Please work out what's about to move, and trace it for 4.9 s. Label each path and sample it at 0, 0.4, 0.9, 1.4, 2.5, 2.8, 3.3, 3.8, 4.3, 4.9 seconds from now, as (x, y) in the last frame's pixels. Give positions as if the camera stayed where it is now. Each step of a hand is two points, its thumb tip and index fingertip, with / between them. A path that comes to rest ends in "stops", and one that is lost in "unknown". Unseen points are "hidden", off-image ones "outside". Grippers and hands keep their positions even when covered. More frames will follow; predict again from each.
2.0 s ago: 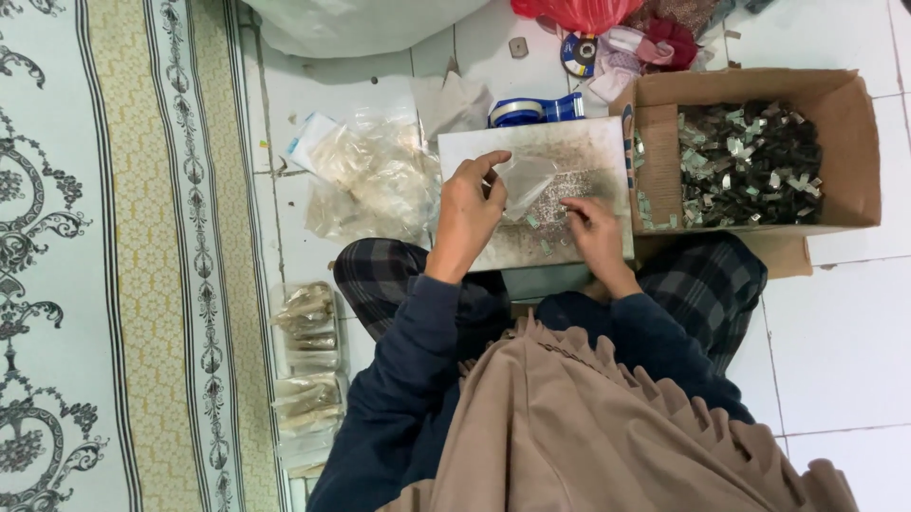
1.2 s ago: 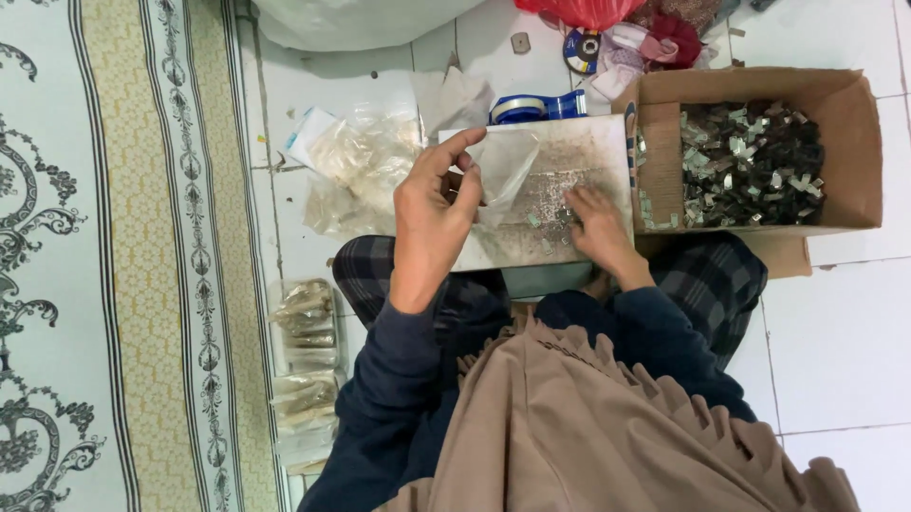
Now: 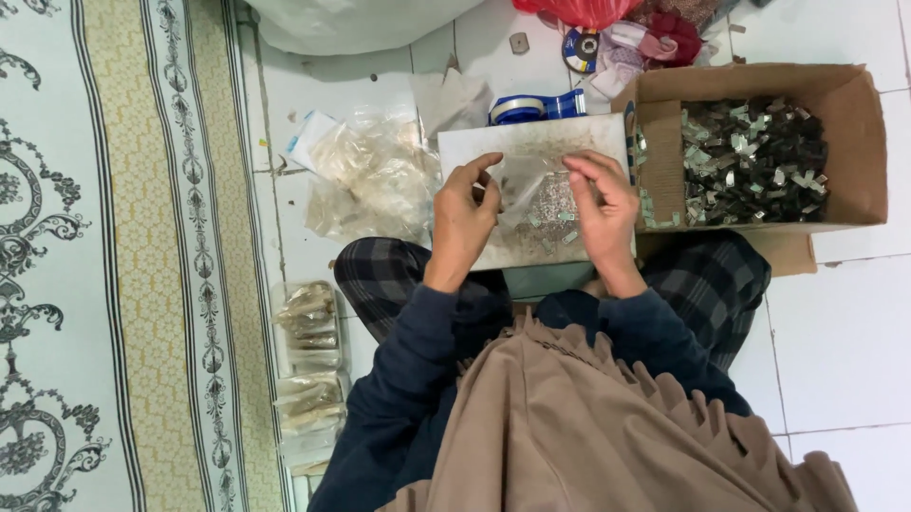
small clear plastic bag: (527, 183) (518, 180) (519, 174) (525, 183) (518, 182) (517, 182) (507, 185) (516, 157) (520, 145) (504, 213)
small metal clip: hidden hidden hidden hidden (545, 238) (542, 244) (510, 170) hidden hidden hidden
left hand: (488, 185)/(496, 156) (486, 181)/(496, 148) (486, 173)/(499, 139) (496, 180)/(507, 152) (483, 178)/(492, 148) (485, 181)/(496, 150) (480, 177)/(490, 146) (481, 179)/(483, 135) (419, 179)/(420, 154) (448, 190)/(456, 171)
right hand: (573, 173)/(564, 155) (529, 225)/(533, 217) (572, 222)/(572, 209) (570, 202)/(576, 194) (544, 246)/(551, 236) (540, 248)/(546, 239) (514, 174)/(522, 159) (496, 202)/(495, 199) (508, 162)/(515, 166) (519, 248)/(513, 238)

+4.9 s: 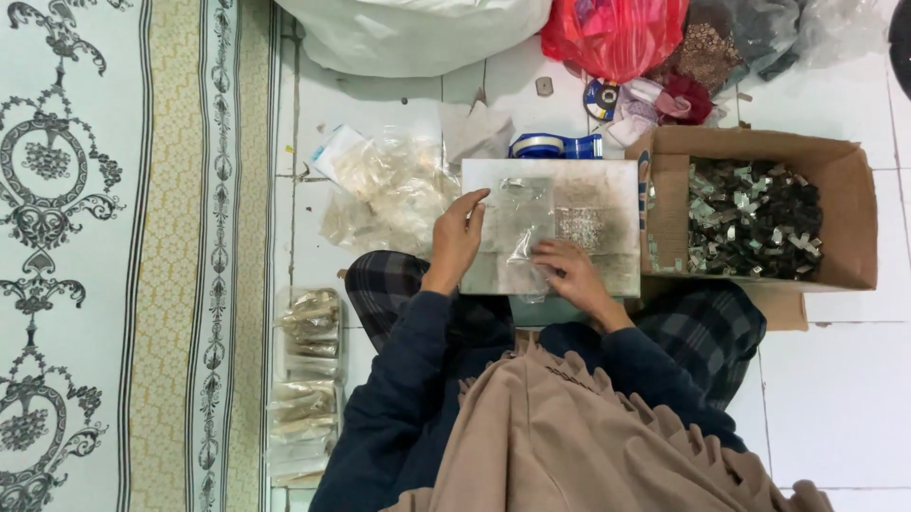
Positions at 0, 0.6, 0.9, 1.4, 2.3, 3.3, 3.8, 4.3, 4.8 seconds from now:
small clear plastic bag: (524, 236) (529, 245) (530, 246) (530, 246) (534, 222) (531, 212) stops
left hand: (477, 207)/(486, 190) (534, 261)/(542, 232) (533, 262)/(541, 231) (534, 261)/(541, 230) (497, 270)/(512, 242) (530, 247)/(528, 242) (510, 221)/(511, 207) (519, 247)/(522, 228) (514, 222)/(523, 215)
right hand: (536, 271)/(530, 260) (546, 290)/(533, 268) (558, 307)/(542, 281) (534, 306)/(517, 298) (558, 256)/(555, 256) (530, 261)/(536, 233) (546, 223)/(552, 211) (540, 249)/(546, 229) (552, 224)/(549, 218)

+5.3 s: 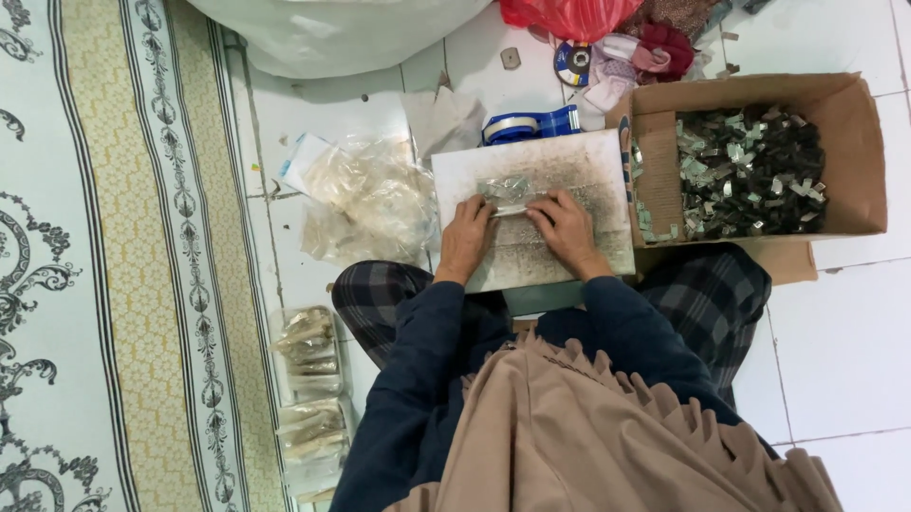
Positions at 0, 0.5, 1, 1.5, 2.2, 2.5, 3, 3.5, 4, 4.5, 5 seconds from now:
small clear plastic bag: (508, 199) (502, 193) (504, 199) (501, 196) (499, 196) (500, 197) (497, 196) (500, 196) (496, 196) (495, 201) (487, 209)
left hand: (494, 221)/(491, 210) (488, 207)/(500, 200) (485, 211)/(498, 205) (478, 208)/(494, 203) (477, 207)/(493, 202) (475, 207)/(493, 202) (473, 206)/(493, 199) (476, 205)/(492, 200) (480, 209)/(495, 204) (490, 220)/(490, 213) (475, 213)/(477, 209)
right hand: (527, 213)/(529, 207) (525, 199)/(538, 194) (550, 165)/(553, 157) (555, 131)/(556, 125) (559, 124)/(553, 119) (584, 115)/(580, 100) (581, 131)/(575, 114) (540, 171)/(548, 152) (512, 205)/(517, 186) (509, 205)/(526, 158) (502, 226)/(507, 210)

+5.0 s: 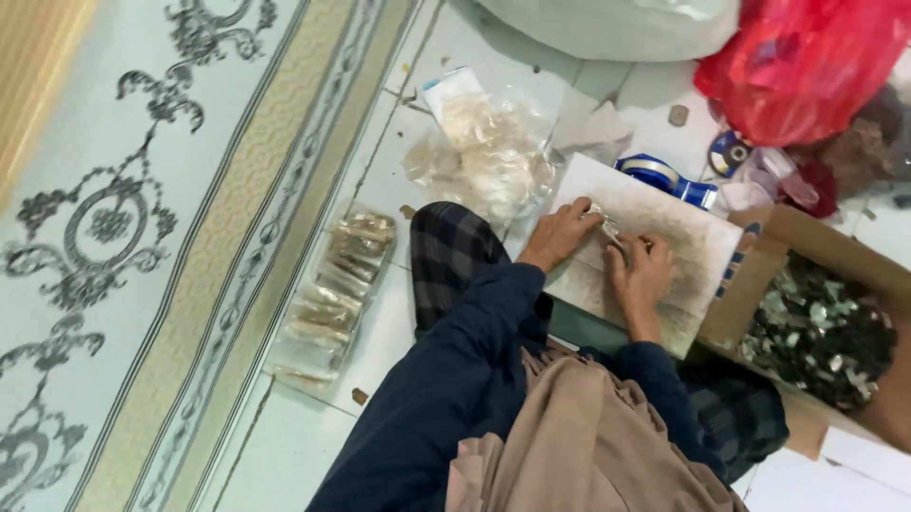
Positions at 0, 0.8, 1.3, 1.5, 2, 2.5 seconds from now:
small clear plastic bag: (605, 226) (368, 230) hidden hidden hidden hidden
left hand: (593, 223)/(597, 221) (348, 235)/(354, 214) (390, 228)/(398, 213) (471, 217)/(484, 206) (585, 179)/(585, 169) (572, 142)/(565, 149)
right hand: (607, 249)/(621, 238) (386, 245)/(379, 241) (425, 243)/(416, 236) (497, 223)/(492, 215) (599, 231)/(605, 220) (605, 224)/(608, 216)

